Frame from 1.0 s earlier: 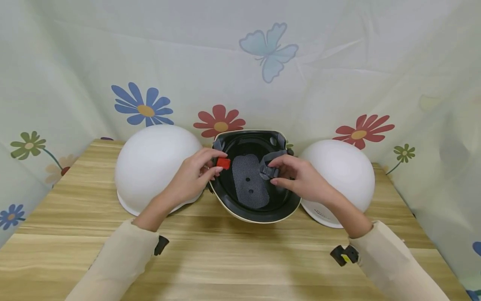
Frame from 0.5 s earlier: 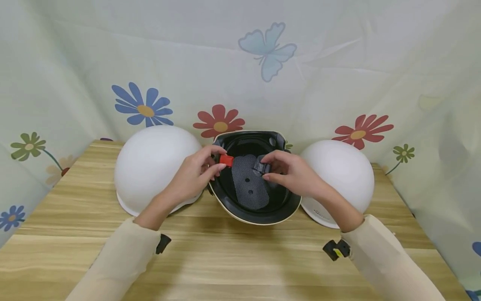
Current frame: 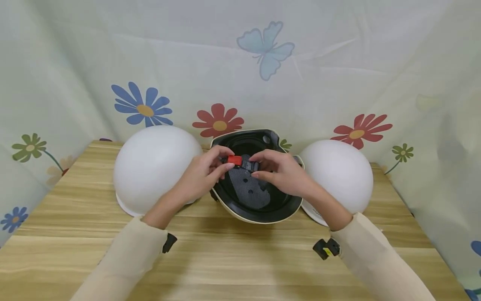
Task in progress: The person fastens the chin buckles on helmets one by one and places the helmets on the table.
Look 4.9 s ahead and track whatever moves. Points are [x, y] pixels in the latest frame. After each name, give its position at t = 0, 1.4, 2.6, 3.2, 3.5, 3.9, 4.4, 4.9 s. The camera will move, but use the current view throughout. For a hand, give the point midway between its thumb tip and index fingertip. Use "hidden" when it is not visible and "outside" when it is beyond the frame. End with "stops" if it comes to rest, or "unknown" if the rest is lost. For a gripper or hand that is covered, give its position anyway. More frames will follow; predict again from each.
left hand: [228, 161] [231, 162] [233, 168] [211, 178] [206, 172] [204, 171] [209, 170] [243, 206]
right hand: [247, 169] [248, 170] [252, 175] [290, 172] [291, 179] [291, 180] [290, 192] [283, 196]

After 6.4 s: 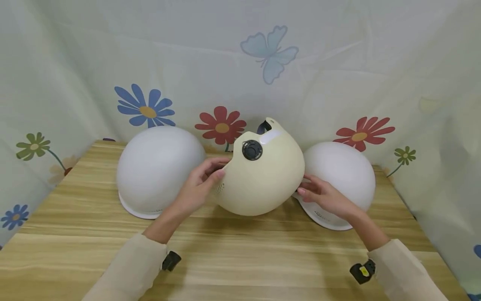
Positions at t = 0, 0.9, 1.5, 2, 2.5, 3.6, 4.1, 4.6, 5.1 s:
cream helmet: [260, 170] [258, 167] [253, 165] [251, 165] [248, 166] [253, 183] stops
left hand: [223, 166] [215, 159] [211, 156] [217, 167] [216, 171] [220, 181] stops
right hand: [292, 181] [293, 175] [292, 167] [291, 166] [288, 165] [285, 169] [280, 172] [285, 180] [284, 187]

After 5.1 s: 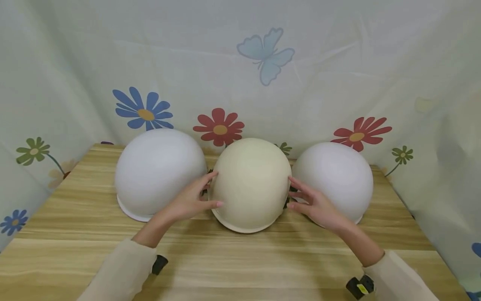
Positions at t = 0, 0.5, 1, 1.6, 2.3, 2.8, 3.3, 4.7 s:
left hand: [216, 185] [221, 186] [222, 186] [180, 183] [127, 177] [123, 181] stops
right hand: [282, 188] [279, 169] [280, 169] [279, 169] [229, 194] [206, 202] [197, 196] [195, 192]

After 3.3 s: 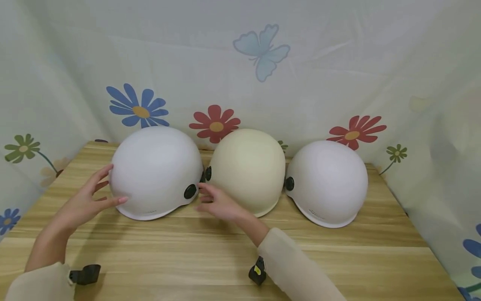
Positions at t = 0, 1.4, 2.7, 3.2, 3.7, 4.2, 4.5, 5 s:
white helmet: [156, 172] [156, 173] [150, 174] [146, 172] [140, 166] [145, 164] [149, 164] [151, 159]
left hand: [117, 178] [116, 178] [111, 175] [110, 174] [100, 171] [108, 170] [112, 169] [122, 164]
right hand: [192, 194] [191, 190] [186, 185] [181, 188] [175, 178] [179, 175] [180, 174] [180, 167]

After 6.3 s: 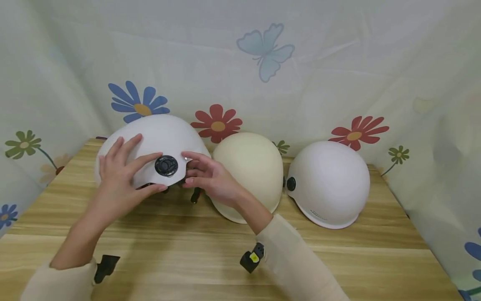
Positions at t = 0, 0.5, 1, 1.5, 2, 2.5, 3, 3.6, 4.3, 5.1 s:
white helmet: [153, 156] [151, 157] [149, 156] [147, 155] [141, 153] [143, 161] [156, 173] [141, 168] [149, 172] [154, 174]
left hand: [161, 172] [168, 172] [165, 172] [161, 168] [149, 164] [121, 150] [113, 151] [87, 157] [92, 163] [105, 172]
right hand: [181, 167] [182, 167] [188, 166] [197, 166] [197, 167] [196, 173] [192, 190] [201, 176] [201, 180] [203, 175]

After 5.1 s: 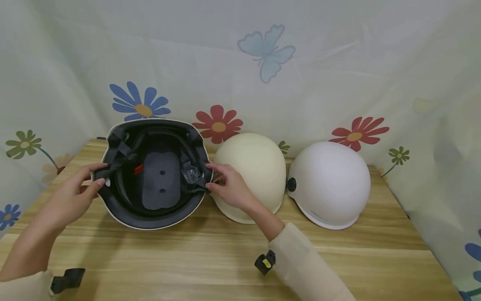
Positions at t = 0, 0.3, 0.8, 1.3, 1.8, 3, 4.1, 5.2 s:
left hand: [105, 171] [114, 170] [117, 171] [117, 176] [122, 171] [137, 169] [125, 167] [130, 170]
right hand: [203, 175] [207, 173] [209, 174] [209, 174] [210, 174] [209, 173] [209, 174] [209, 184]

